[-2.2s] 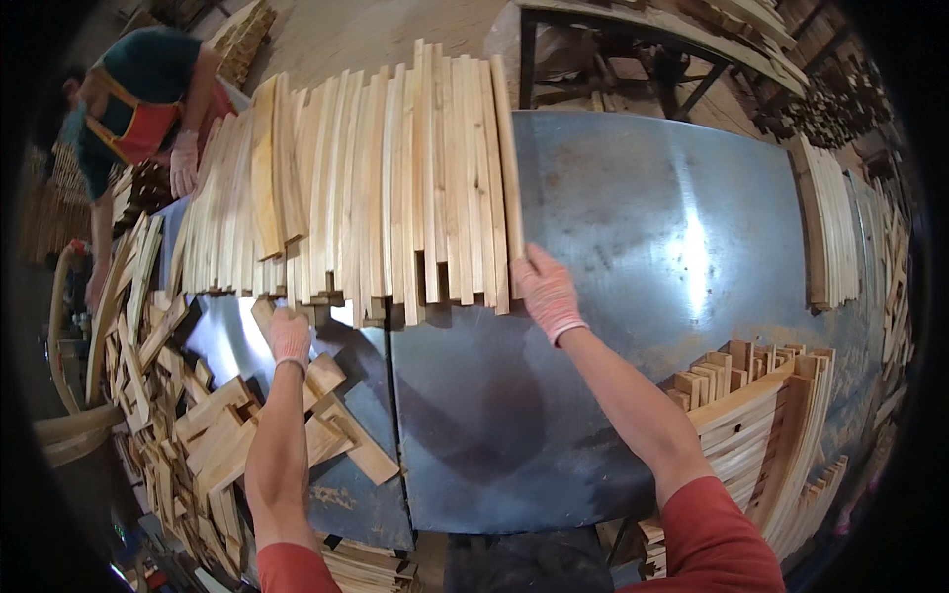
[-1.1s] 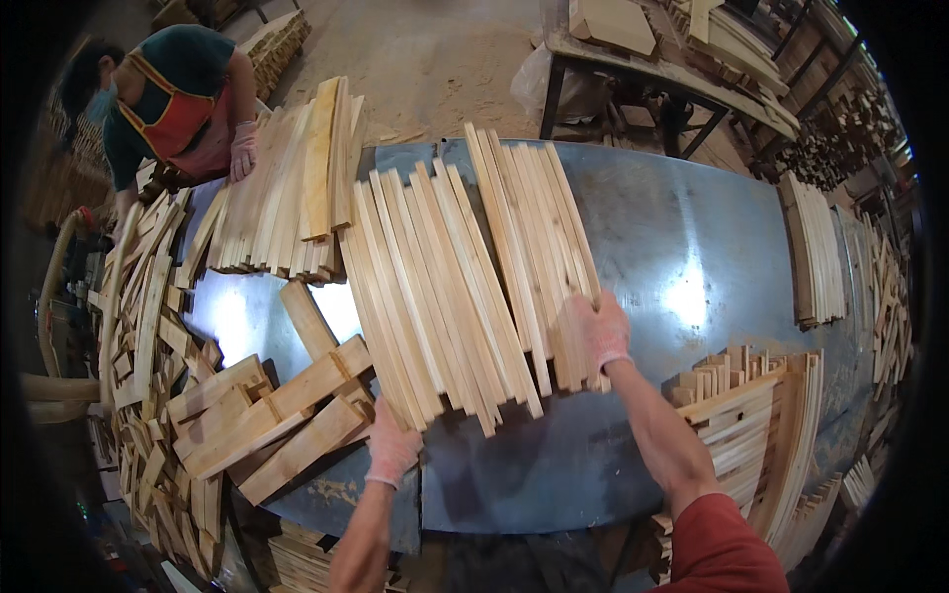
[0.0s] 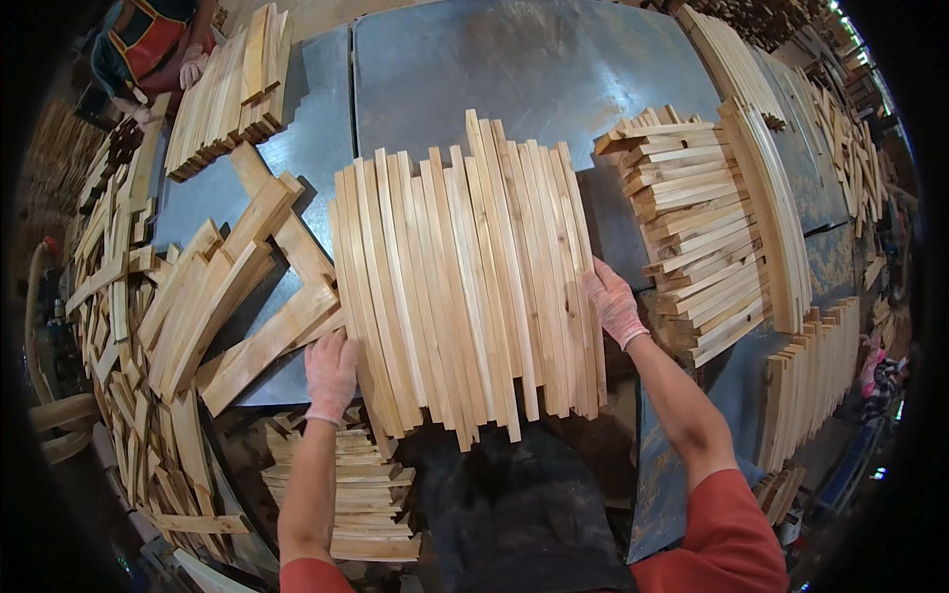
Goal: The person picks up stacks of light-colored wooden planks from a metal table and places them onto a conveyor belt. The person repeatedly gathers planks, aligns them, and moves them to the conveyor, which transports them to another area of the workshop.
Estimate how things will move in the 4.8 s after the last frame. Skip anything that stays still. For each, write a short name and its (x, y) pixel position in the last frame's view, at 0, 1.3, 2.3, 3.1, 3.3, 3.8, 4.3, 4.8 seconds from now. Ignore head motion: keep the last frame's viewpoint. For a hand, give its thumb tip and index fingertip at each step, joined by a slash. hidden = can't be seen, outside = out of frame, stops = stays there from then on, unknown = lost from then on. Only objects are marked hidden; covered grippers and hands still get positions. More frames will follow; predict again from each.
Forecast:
wide bundle of pale wooden planks: (472, 289) (508, 371) outside outside outside outside outside outside
left hand: (351, 341)/(339, 329) (433, 436)/(426, 410) outside outside outside outside outside outside
right hand: (585, 273)/(586, 258) (625, 368)/(608, 358) outside/(404, 592) unknown

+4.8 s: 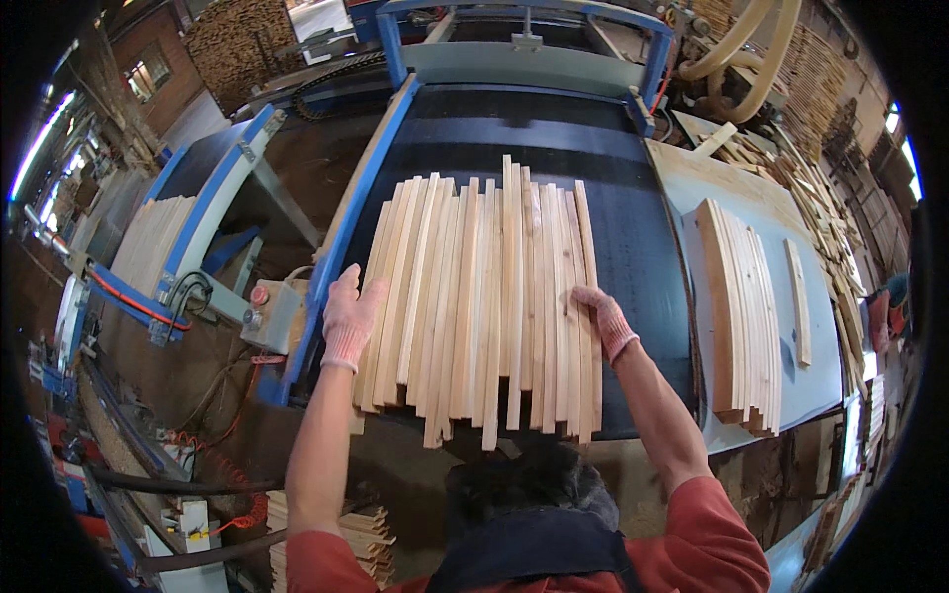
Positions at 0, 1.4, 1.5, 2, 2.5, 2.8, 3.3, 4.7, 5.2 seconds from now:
wide bundle of pale wooden planks: (482, 304) (478, 282) stops
small stack of pale knotty planks: (738, 314) (738, 314) (738, 314) (745, 326) (681, 304) (595, 283) (622, 302) stops
single pale wooden plank: (799, 301) (796, 294) (797, 300) (762, 337) (713, 301) (636, 281) hidden hidden hidden
left hand: (382, 283)/(354, 268) (695, 386)/(686, 350) (704, 380)/(694, 344) (714, 382)/(707, 346) (651, 397)/(629, 341) (629, 437)/(612, 399) (662, 499)/(671, 492) (751, 480)/(749, 478) (766, 555)/(767, 552)
right hand: (574, 292)/(570, 291) (792, 335)/(809, 332) (791, 346)/(806, 342) (773, 365)/(763, 360) (703, 324)/(703, 315) (613, 310)/(625, 299) (645, 430)/(640, 429) outside outside

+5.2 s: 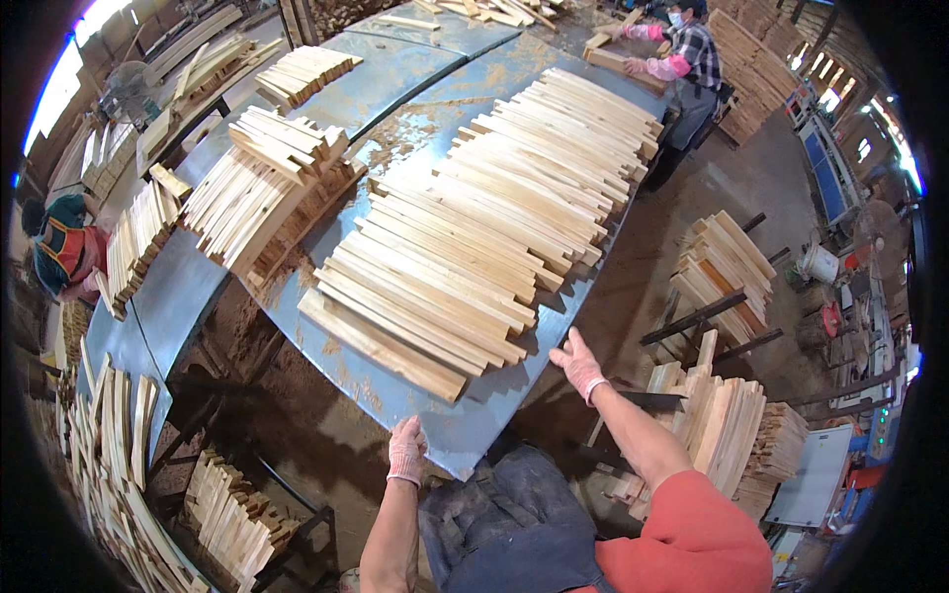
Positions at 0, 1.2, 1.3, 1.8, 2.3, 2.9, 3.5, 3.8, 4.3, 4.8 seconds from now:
wide bundle of pale wooden slats: (423, 289) (406, 289) (398, 293) (372, 346) (363, 399) outside hidden hidden hidden hidden
left hand: (415, 417)/(412, 426) (358, 360)/(328, 368) (360, 360)/(328, 373) (350, 416)/(361, 412) (366, 474)/(367, 460) outside outside unknown
right hand: (550, 353)/(572, 330) (496, 246)/(501, 235) (471, 257)/(475, 244) (437, 312)/(443, 303) (436, 352)/(436, 345) (323, 564)/(308, 537) outside outside unknown

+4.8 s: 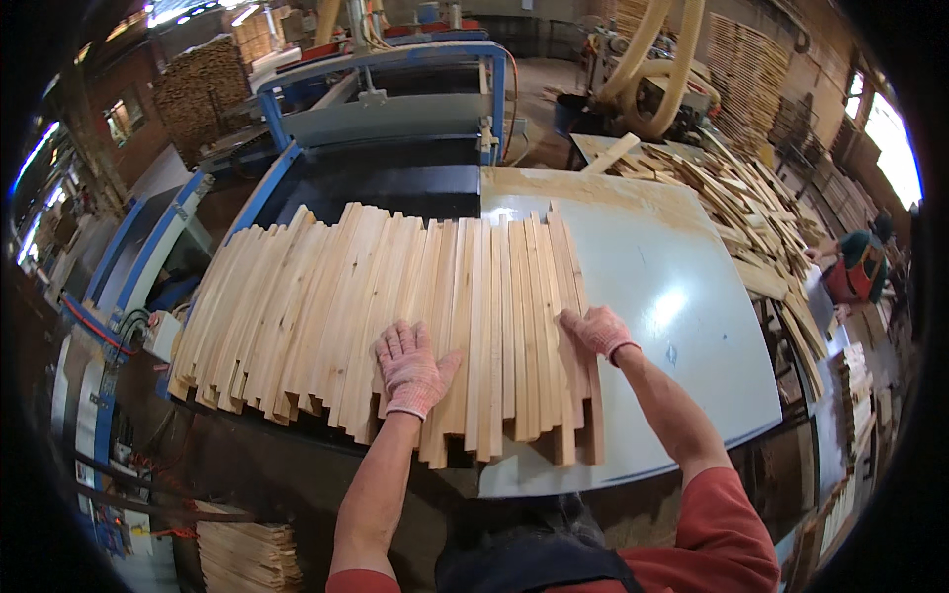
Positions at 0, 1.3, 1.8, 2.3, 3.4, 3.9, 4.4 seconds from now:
wide bundle of pale wooden slats: (497, 329) (442, 333) (470, 332) (455, 178) stops
left hand: (454, 355)/(416, 324) (429, 384)/(415, 343) (214, 385)/(209, 371) (181, 330)/(159, 315) (334, 491)/(337, 497) (335, 485)/(342, 487) (345, 490)/(349, 494)
right hand: (563, 321)/(584, 321) (511, 292)/(521, 254) (488, 282)/(496, 277) (502, 316)/(526, 307) (478, 332)/(502, 312) stops

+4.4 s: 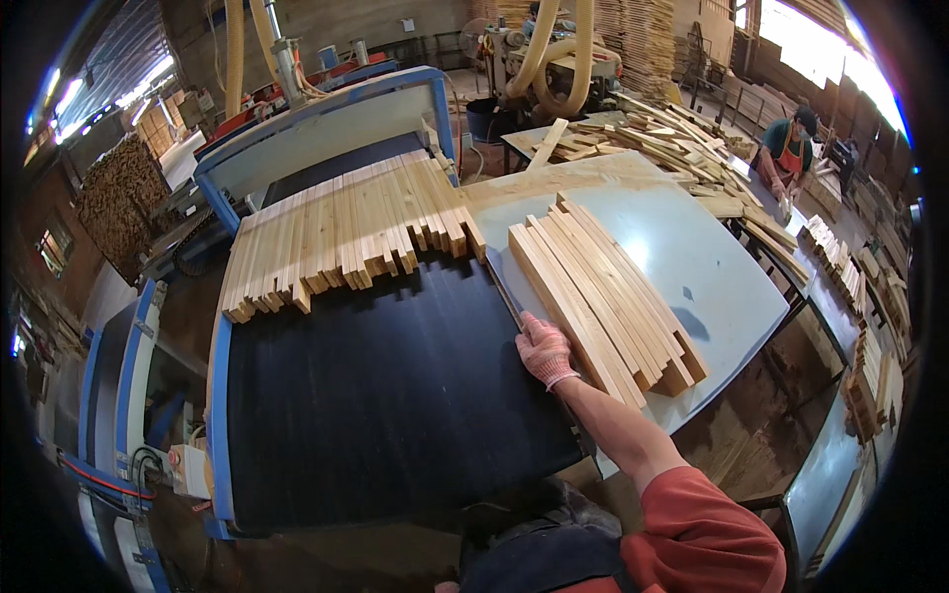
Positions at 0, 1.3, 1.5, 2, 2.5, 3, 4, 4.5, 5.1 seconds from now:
narrow stack of uneven pale slats: (605, 299) (605, 299) (605, 299) (605, 299) (602, 305) (584, 306) (249, 399) (281, 367) hidden
left hand: (439, 550)/(443, 552) (432, 534)/(432, 535) (431, 538)/(431, 539) (430, 534)/(447, 525) (536, 422)/(522, 394) (568, 374)/(531, 341) (257, 446)/(229, 436) (310, 452)/(309, 433) (679, 503)/(679, 495)
right hand: (521, 337)/(526, 316) (520, 337)/(526, 324) (520, 339)/(524, 318) (513, 346)/(522, 317) (657, 290)/(669, 277) (606, 294)/(616, 306) (266, 417)/(295, 396) (405, 514)/(412, 511) (669, 541)/(660, 549)

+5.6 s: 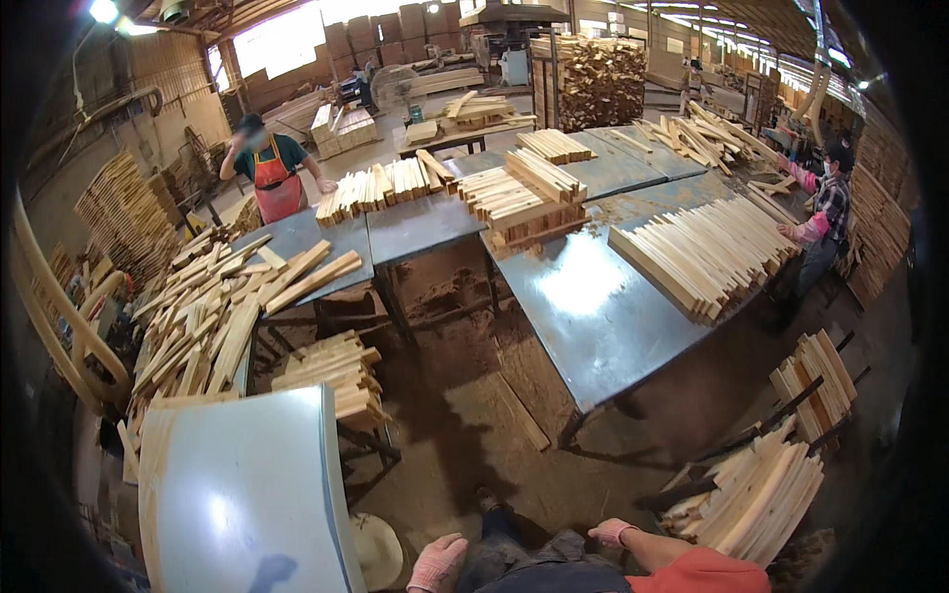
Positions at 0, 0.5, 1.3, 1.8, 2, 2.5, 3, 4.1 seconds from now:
left hand: (473, 539)/(470, 532) (452, 385)/(449, 386) (405, 306)/(404, 315) (392, 265)/(393, 273) (395, 245)/(396, 254) (403, 204)/(389, 206) (400, 196)/(385, 193) (417, 191)/(414, 198)
right hand: (597, 534)/(605, 542) (562, 456)/(566, 457) (469, 292)/(477, 302) (440, 262)/(440, 264) (442, 227)/(442, 224) (455, 175)/(470, 175) (446, 177)/(463, 173) (416, 188)/(422, 193)

